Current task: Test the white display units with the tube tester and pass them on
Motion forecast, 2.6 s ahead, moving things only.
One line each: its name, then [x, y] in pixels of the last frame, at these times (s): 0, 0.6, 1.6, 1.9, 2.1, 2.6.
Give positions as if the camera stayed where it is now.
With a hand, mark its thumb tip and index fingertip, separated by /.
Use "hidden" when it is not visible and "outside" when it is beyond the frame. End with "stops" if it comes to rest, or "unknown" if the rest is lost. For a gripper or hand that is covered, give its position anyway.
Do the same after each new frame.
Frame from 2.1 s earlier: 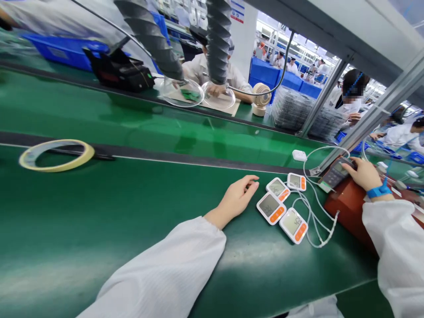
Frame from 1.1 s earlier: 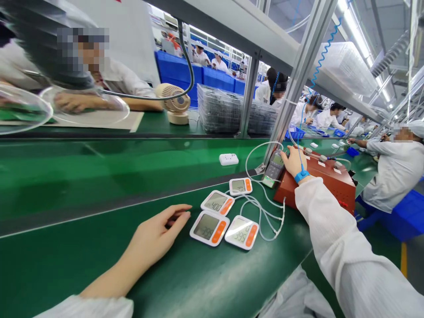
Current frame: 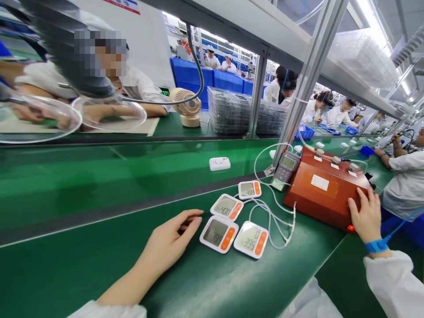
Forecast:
right hand: [350, 200]/[358, 189] [351, 199]/[365, 191] [357, 204]/[367, 195] [357, 204]/[366, 195] [362, 205]/[367, 195] [363, 206]/[367, 196]

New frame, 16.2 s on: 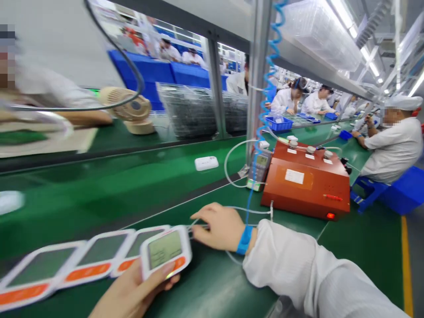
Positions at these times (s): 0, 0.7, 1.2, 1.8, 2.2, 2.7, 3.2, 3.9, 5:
white display unit with orange buttons: [38, 272] [38, 272] [25, 286] [16, 308] outside [38, 206] outside stops
white display unit with orange buttons: [98, 255] [98, 255] [98, 255] [98, 255] [98, 255] [98, 255] [98, 255] [46, 256] [59, 200]
white display unit with orange buttons: [138, 247] [138, 247] [138, 247] [138, 247] [138, 247] [138, 247] [138, 247] [102, 245] [112, 187]
white display unit with orange buttons: [166, 252] outside outside outside outside outside outside stops
bunch of translucent air tubes: [205, 228] [195, 245] [185, 263] [180, 261] [177, 264] [177, 260] [177, 260] [176, 259] [179, 259]
left hand: [177, 260]/[173, 258] outside [71, 275]/[41, 258] [52, 304]/[29, 276] [20, 297]/outside [72, 198]/[26, 198] unknown
right hand: [190, 231]/[192, 220] [195, 247]/[200, 243] [188, 265]/[187, 261] [186, 262]/[182, 257] [184, 262]/[180, 257] [180, 265]/[180, 258] [180, 265]/[180, 257] [182, 261]/[180, 257] [189, 256]/[185, 259]

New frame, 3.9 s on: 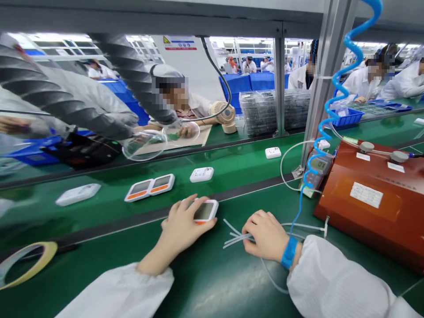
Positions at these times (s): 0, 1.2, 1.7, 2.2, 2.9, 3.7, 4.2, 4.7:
white display unit with orange buttons: [184, 210] [173, 180] outside stops
white display unit with orange buttons: [205, 211] [191, 177] outside stops
white display unit with orange buttons: hidden outside outside outside [113, 285] [126, 280] stops
white display unit with orange buttons: hidden outside outside outside [50, 317] [75, 302] stops
bunch of translucent air tubes: [242, 237] [244, 238] [249, 235] stops
left hand: [213, 215]/[208, 199] [222, 175]/[213, 165] [133, 226]/[124, 211] outside [151, 290]/[114, 279] outside/[78, 315] outside/[134, 292] outside
right hand: [246, 240]/[245, 236] [250, 238]/[247, 239] [250, 243]/[253, 234] [253, 242]/[257, 233] [249, 242]/[252, 235] stops

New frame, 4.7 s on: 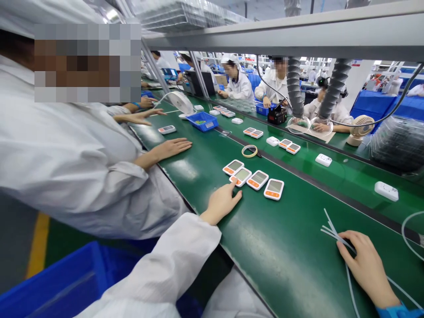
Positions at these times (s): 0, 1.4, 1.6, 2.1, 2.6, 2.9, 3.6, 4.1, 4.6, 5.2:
white display unit with orange buttons: [274, 189] [289, 196] [302, 190] [344, 226] [348, 233] stops
bunch of translucent air tubes: [337, 236] [338, 234] [342, 239] [348, 246] [352, 251] [352, 250] [353, 251] [353, 251] [352, 252] [354, 249]
left hand: [240, 192]/[238, 184] [294, 205]/[294, 188] [308, 196]/[304, 181] [345, 220]/[352, 214] [351, 225]/[356, 220] [351, 225]/[356, 219] [354, 226]/[358, 221] [353, 225]/[355, 219] [352, 229]/[357, 223] [352, 229]/[357, 220]
right hand: [338, 242]/[338, 238] [347, 237]/[340, 235] [359, 240]/[347, 218] [354, 238]/[352, 239] [360, 239]/[356, 243] [360, 239]/[356, 244] [361, 238]/[355, 243] [358, 237]/[353, 242] [358, 240]/[353, 243] [357, 240]/[354, 244]

